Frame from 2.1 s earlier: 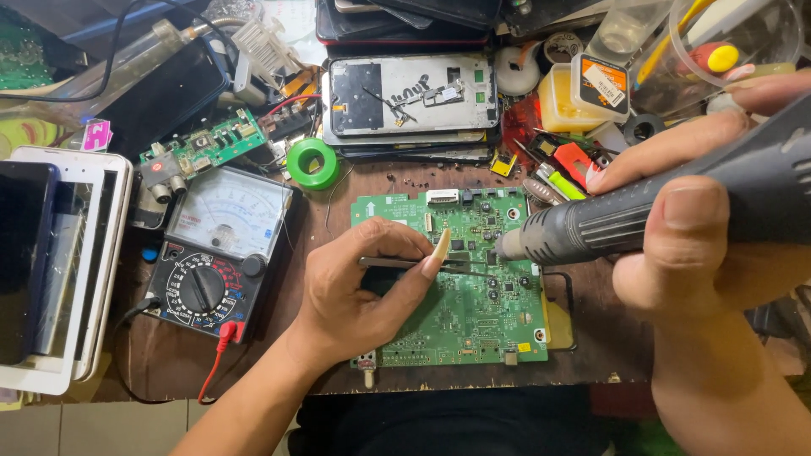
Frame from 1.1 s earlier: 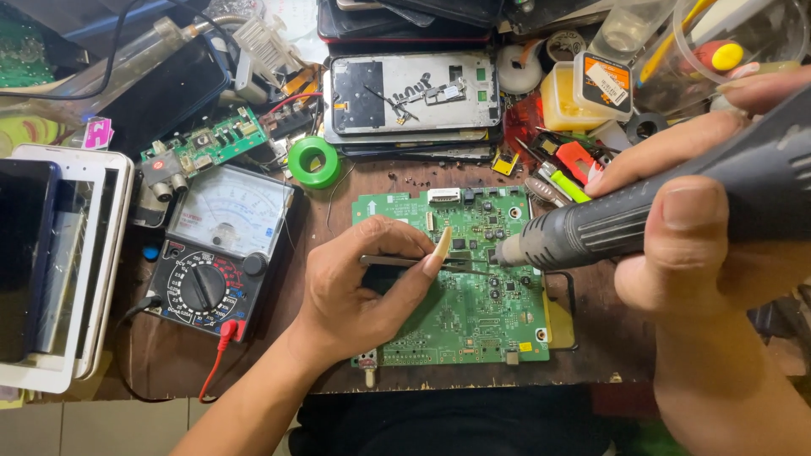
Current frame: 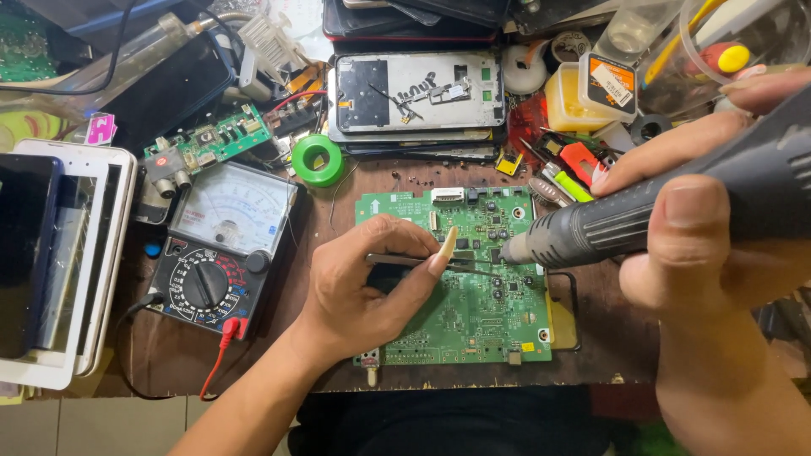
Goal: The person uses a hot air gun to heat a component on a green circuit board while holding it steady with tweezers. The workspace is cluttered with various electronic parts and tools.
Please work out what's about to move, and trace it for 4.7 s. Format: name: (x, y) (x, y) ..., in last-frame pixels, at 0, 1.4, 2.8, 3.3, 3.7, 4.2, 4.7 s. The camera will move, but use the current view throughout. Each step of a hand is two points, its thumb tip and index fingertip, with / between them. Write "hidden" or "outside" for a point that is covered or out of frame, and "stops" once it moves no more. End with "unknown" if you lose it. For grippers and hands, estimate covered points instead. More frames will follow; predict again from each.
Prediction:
right hand: (670, 194)/(621, 218) (705, 184)/(619, 217) (693, 179)/(613, 202) (698, 180)/(614, 191) (700, 180)/(618, 205) (688, 182)/(616, 216) (692, 185)/(612, 191)

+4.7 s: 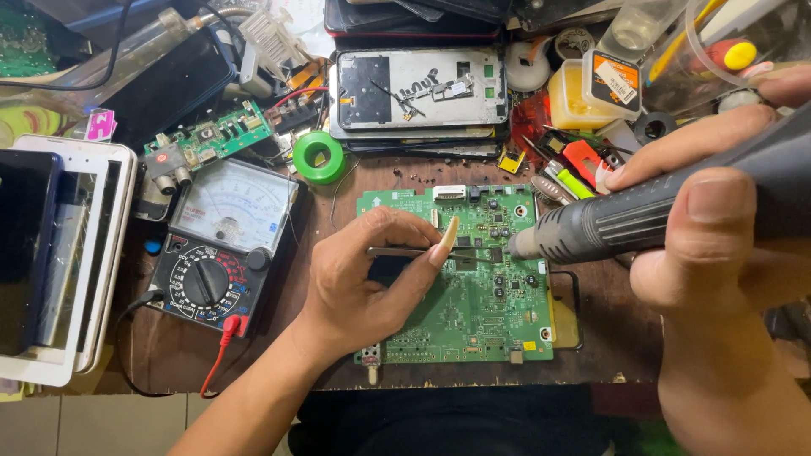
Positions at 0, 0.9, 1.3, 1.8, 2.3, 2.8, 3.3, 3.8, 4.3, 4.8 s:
right hand: (699, 183)/(617, 188) (705, 175)/(617, 198) (693, 184)/(624, 221) (705, 175)/(645, 217) (719, 172)/(617, 194) (711, 175)/(622, 206) (699, 183)/(621, 221) (704, 179)/(620, 211) (676, 192)/(618, 205) (700, 185)/(613, 207)

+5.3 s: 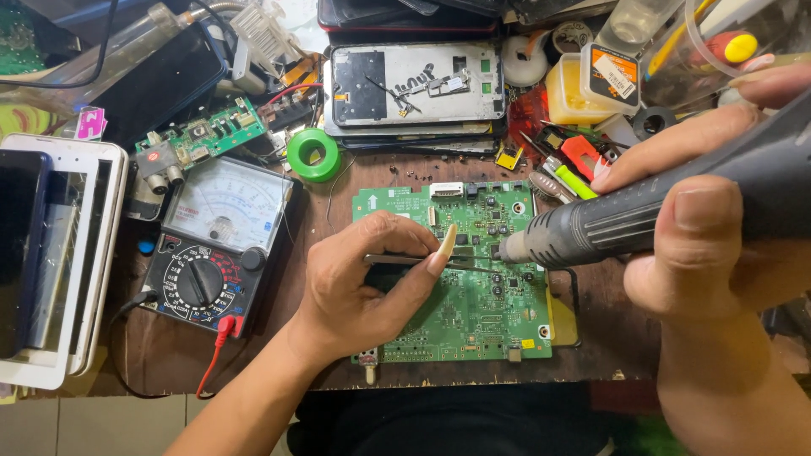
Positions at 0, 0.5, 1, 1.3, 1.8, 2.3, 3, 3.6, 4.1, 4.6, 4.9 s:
right hand: (682, 182)/(609, 176) (699, 177)/(613, 184) (698, 180)/(611, 182) (698, 178)/(613, 194) (705, 178)/(613, 186) (708, 177)/(615, 178) (699, 181)/(611, 176) (694, 181)/(607, 182) (678, 190)/(605, 203) (712, 179)/(612, 177) (675, 196)/(599, 183)

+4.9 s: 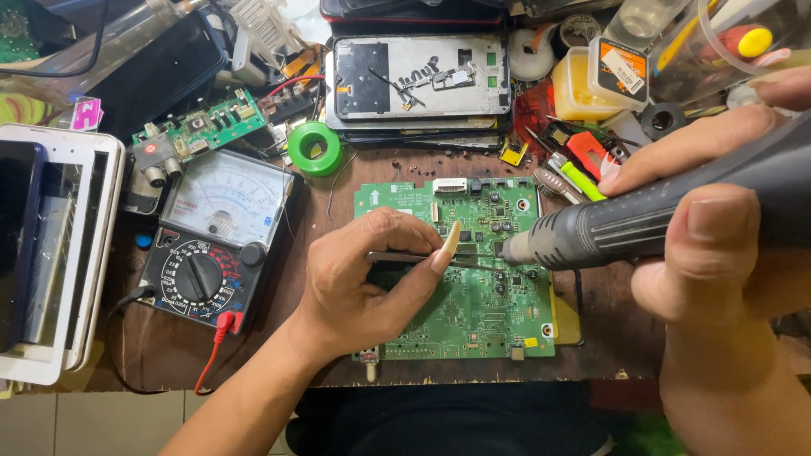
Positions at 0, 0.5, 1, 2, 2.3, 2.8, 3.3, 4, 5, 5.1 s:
right hand: (692, 194)/(610, 180) (727, 175)/(619, 182) (707, 187)/(617, 172) (707, 183)/(619, 184) (720, 187)/(617, 185) (714, 181)/(614, 181) (723, 184)/(616, 183) (722, 190)/(627, 195) (726, 181)/(619, 177) (711, 189)/(616, 181)

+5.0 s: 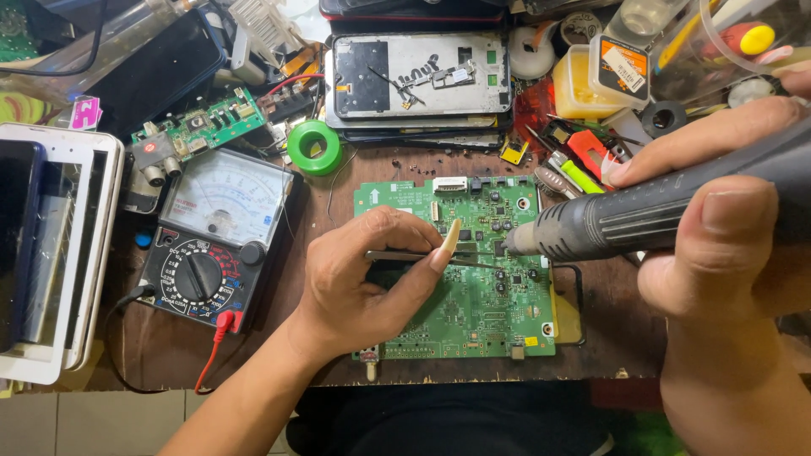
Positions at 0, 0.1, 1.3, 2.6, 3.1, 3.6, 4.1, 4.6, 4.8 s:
right hand: (727, 179)/(619, 176) (711, 187)/(616, 179) (733, 173)/(632, 208) (727, 178)/(619, 185) (720, 178)/(615, 179) (735, 169)/(623, 182) (732, 171)/(617, 187) (740, 173)/(619, 187) (716, 185)/(615, 179)

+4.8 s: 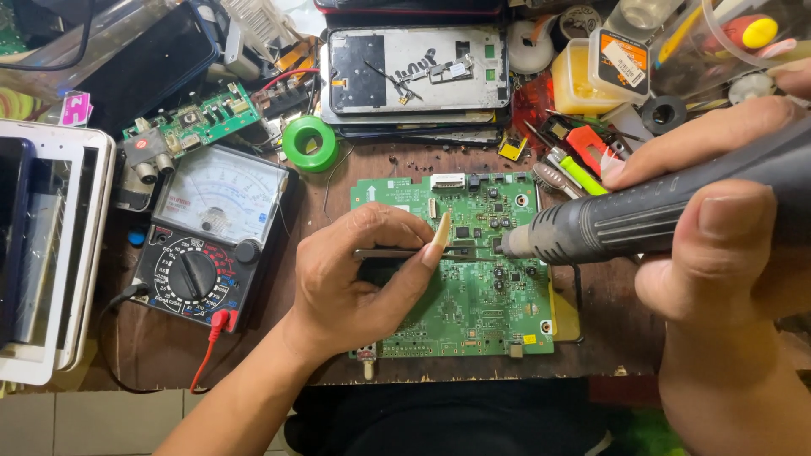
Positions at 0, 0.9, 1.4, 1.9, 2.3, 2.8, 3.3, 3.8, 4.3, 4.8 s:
right hand: (718, 183)/(614, 177) (710, 184)/(625, 189) (706, 187)/(623, 197) (716, 194)/(622, 195) (713, 192)/(621, 191) (714, 202)/(633, 211) (688, 196)/(614, 183) (703, 187)/(618, 190) (703, 206)/(611, 198) (711, 196)/(615, 194)

